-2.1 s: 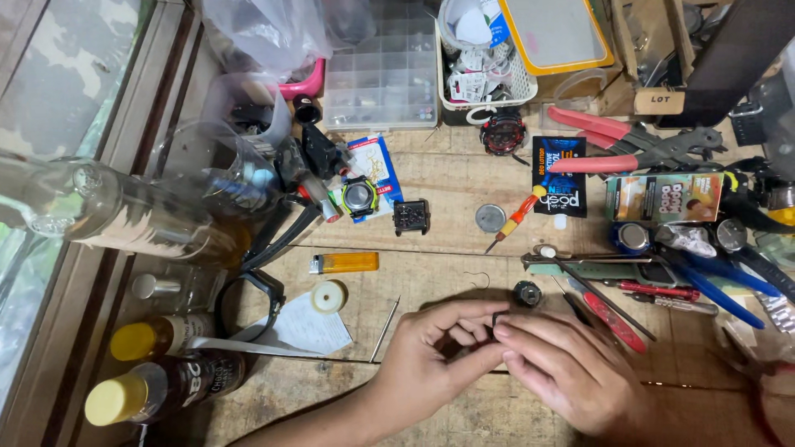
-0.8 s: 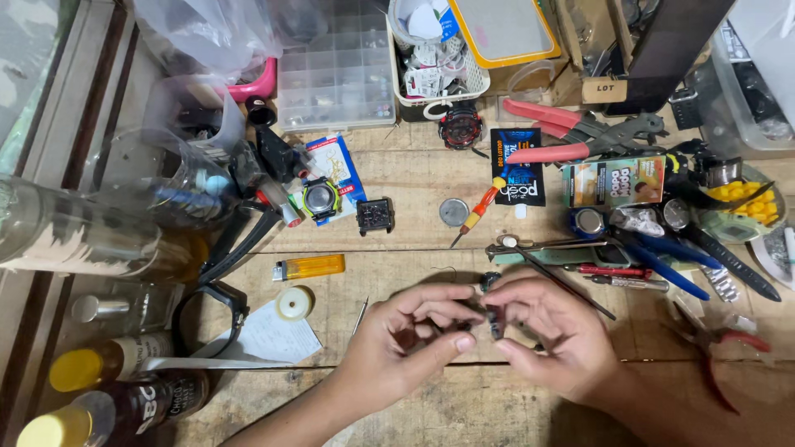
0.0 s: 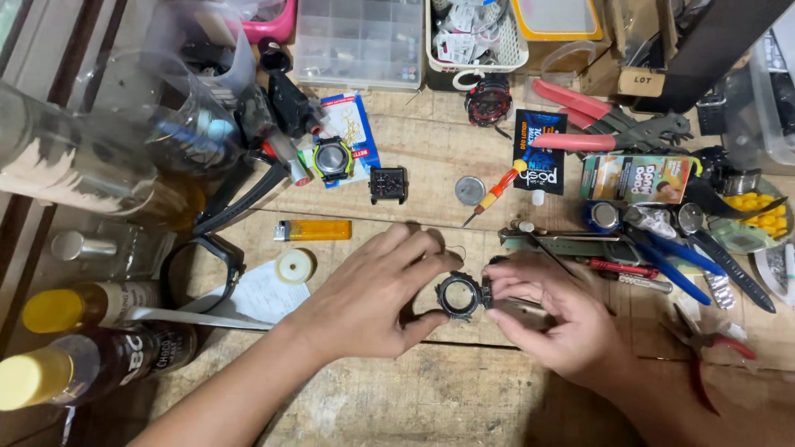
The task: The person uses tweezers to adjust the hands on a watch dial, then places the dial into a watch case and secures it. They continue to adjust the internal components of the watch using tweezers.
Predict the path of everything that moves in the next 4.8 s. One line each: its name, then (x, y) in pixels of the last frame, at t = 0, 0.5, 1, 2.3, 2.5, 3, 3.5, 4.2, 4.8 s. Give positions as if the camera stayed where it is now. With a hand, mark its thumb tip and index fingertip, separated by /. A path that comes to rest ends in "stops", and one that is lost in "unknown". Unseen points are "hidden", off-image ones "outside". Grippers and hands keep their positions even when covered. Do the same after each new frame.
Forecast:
black watch dial with movement: (487, 292) (462, 296) (460, 296) (462, 296) (462, 297) (463, 298) (473, 291) (488, 284) (468, 300)
left hand: (448, 323)/(458, 271) (448, 320)/(458, 277) (450, 318)/(457, 277) (454, 313)/(459, 276) (454, 313)/(460, 276) (441, 309)/(460, 277) (445, 317)/(445, 280) (457, 338)/(467, 267) (467, 322)/(455, 281)
right hand: (491, 317)/(490, 270) (468, 317)/(450, 285) (467, 315)/(451, 282) (471, 292)/(476, 288) (472, 293)/(475, 287) (472, 294)/(477, 287) (487, 284)/(488, 282) (501, 278)/(502, 281) (482, 299)/(485, 289)

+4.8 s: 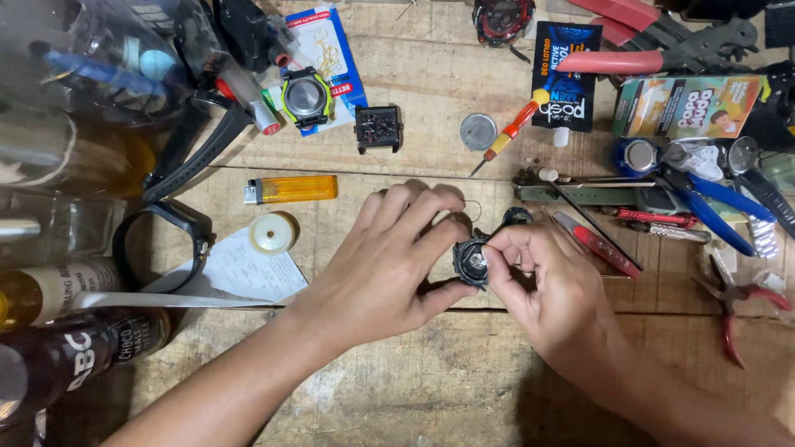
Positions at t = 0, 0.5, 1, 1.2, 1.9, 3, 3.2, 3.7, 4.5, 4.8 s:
left hand: (477, 289)/(461, 243) (477, 288)/(459, 243) (481, 288)/(460, 241) (482, 287)/(460, 242) (480, 287)/(464, 239) (472, 275)/(481, 235) stops
right hand: (492, 259)/(495, 248) (488, 255)/(493, 249) (483, 282)/(486, 252) (480, 281)/(483, 265) (485, 280)/(487, 268) (486, 277)/(498, 241) (482, 278)/(492, 246) (482, 278)/(490, 251) (497, 279)/(498, 276) (495, 273)/(503, 273)

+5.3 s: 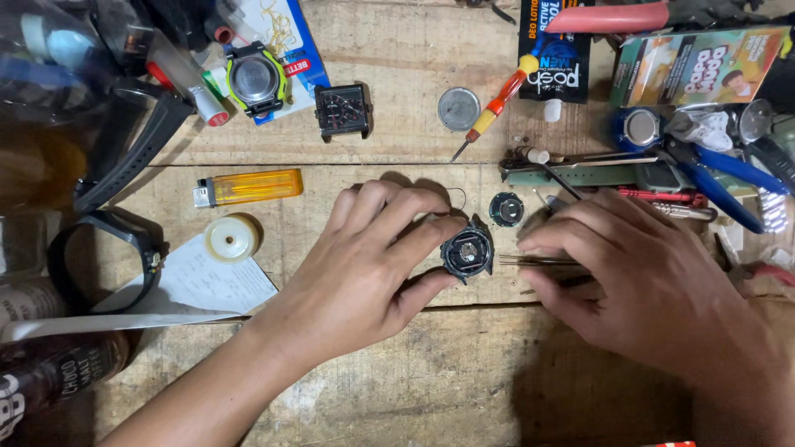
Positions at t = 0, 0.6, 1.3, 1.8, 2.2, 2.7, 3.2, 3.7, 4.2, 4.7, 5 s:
metal tweezers: (549, 261) (516, 243) (541, 234) (539, 237) (538, 236) (539, 233) (530, 231) (528, 221) (490, 246) (477, 257) (478, 250)
right hand: (524, 273)/(531, 248) (547, 263)/(524, 241) (531, 224)/(499, 230) (530, 233)/(497, 226) (536, 238)/(503, 228) (534, 229)/(495, 235) (530, 230)/(492, 227) (513, 220)/(486, 222) (519, 230)/(501, 233) (506, 245)/(487, 252) (514, 242)/(492, 247)

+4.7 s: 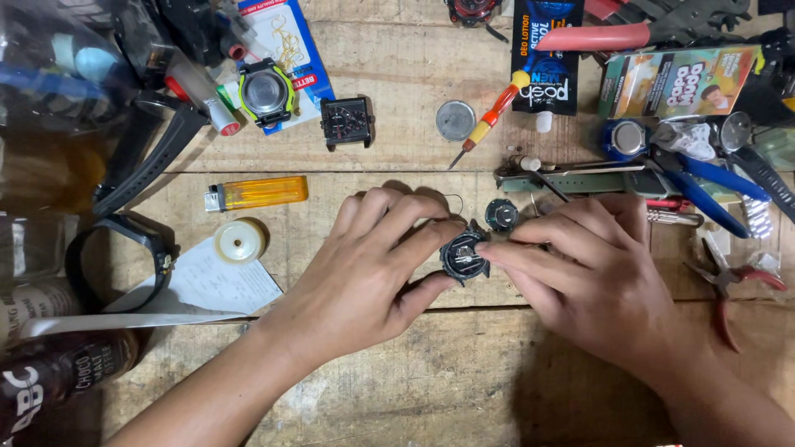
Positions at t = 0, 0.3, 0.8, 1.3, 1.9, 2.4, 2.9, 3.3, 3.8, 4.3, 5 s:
metal tweezers: (475, 258) (472, 252) (477, 239) (478, 237) (489, 235) (476, 242) (483, 252) (479, 250) (478, 254) (548, 261) (506, 267)
left hand: (460, 280)/(464, 230) (460, 283)/(465, 230) (459, 281)/(464, 229) (459, 283)/(462, 229) (460, 284)/(459, 231) (464, 291)/(444, 244) (462, 289)/(463, 233) (474, 298)/(455, 234) (477, 303)/(447, 239) (474, 298)/(444, 238) (474, 292)/(460, 234)
right hand: (502, 248)/(484, 254) (509, 244)/(488, 249) (516, 239)/(489, 238) (521, 238)/(490, 236) (517, 243)/(503, 241) (505, 257)/(490, 250) (513, 260)/(501, 261) (503, 258)/(498, 258) (502, 262)/(495, 269) (544, 271)/(541, 266) (512, 219)/(524, 213)

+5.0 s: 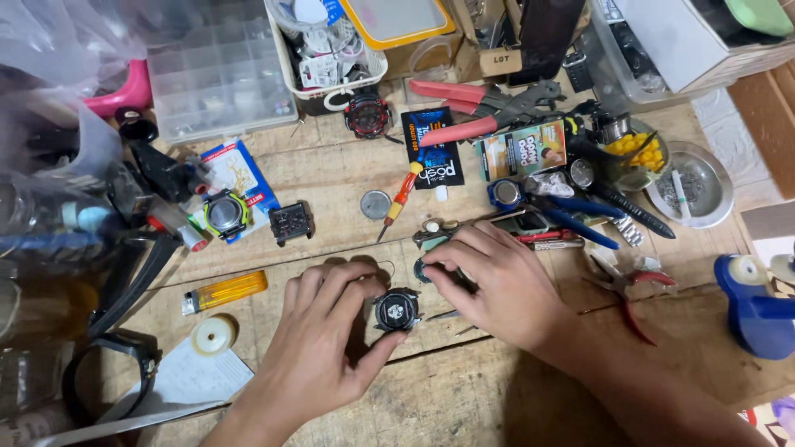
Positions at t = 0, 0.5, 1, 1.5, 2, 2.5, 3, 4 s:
left hand: (403, 337)/(384, 292) (405, 337)/(387, 294) (404, 340)/(388, 293) (405, 338)/(390, 289) (405, 340)/(384, 294) (399, 336)/(392, 295) (396, 332)/(396, 293) (398, 337)/(400, 284)
right hand: (427, 272)/(435, 266) (432, 266)/(438, 269) (433, 269)/(438, 272) (423, 280)/(429, 282) (412, 296)/(414, 302) (403, 300)/(408, 302) (403, 306)/(408, 306) (420, 296)/(417, 292)

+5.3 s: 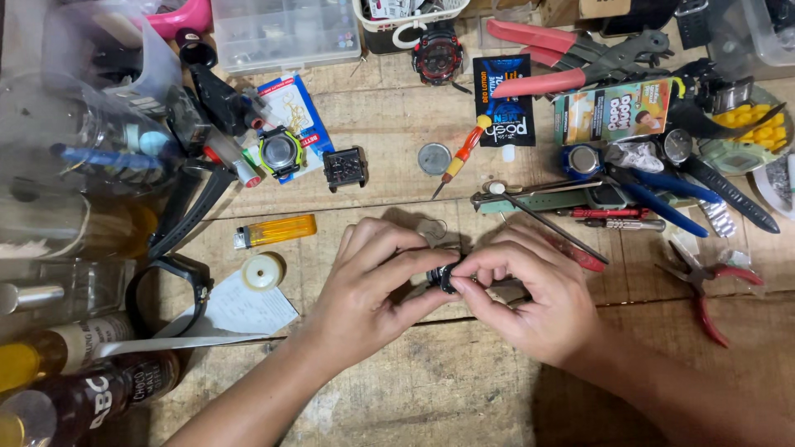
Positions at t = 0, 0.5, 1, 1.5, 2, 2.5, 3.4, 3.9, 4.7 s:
black round watch case: (446, 276) (443, 271) (435, 275) (434, 275) stops
left hand: (452, 298)/(452, 257) (434, 298)/(444, 244) (426, 299)/(435, 259) (425, 299)/(432, 254) (426, 300)/(428, 259) (426, 303)/(426, 258) (428, 301)/(424, 262) (428, 302)/(422, 263) (427, 302)/(417, 262)
right hand: (456, 274)/(460, 274) (464, 270)/(465, 270) (454, 270)/(453, 273) (447, 273)/(452, 278) (449, 273)/(453, 278) (449, 273)/(453, 273) (444, 274)/(451, 269) (444, 272)/(453, 269) (439, 270)/(445, 268)

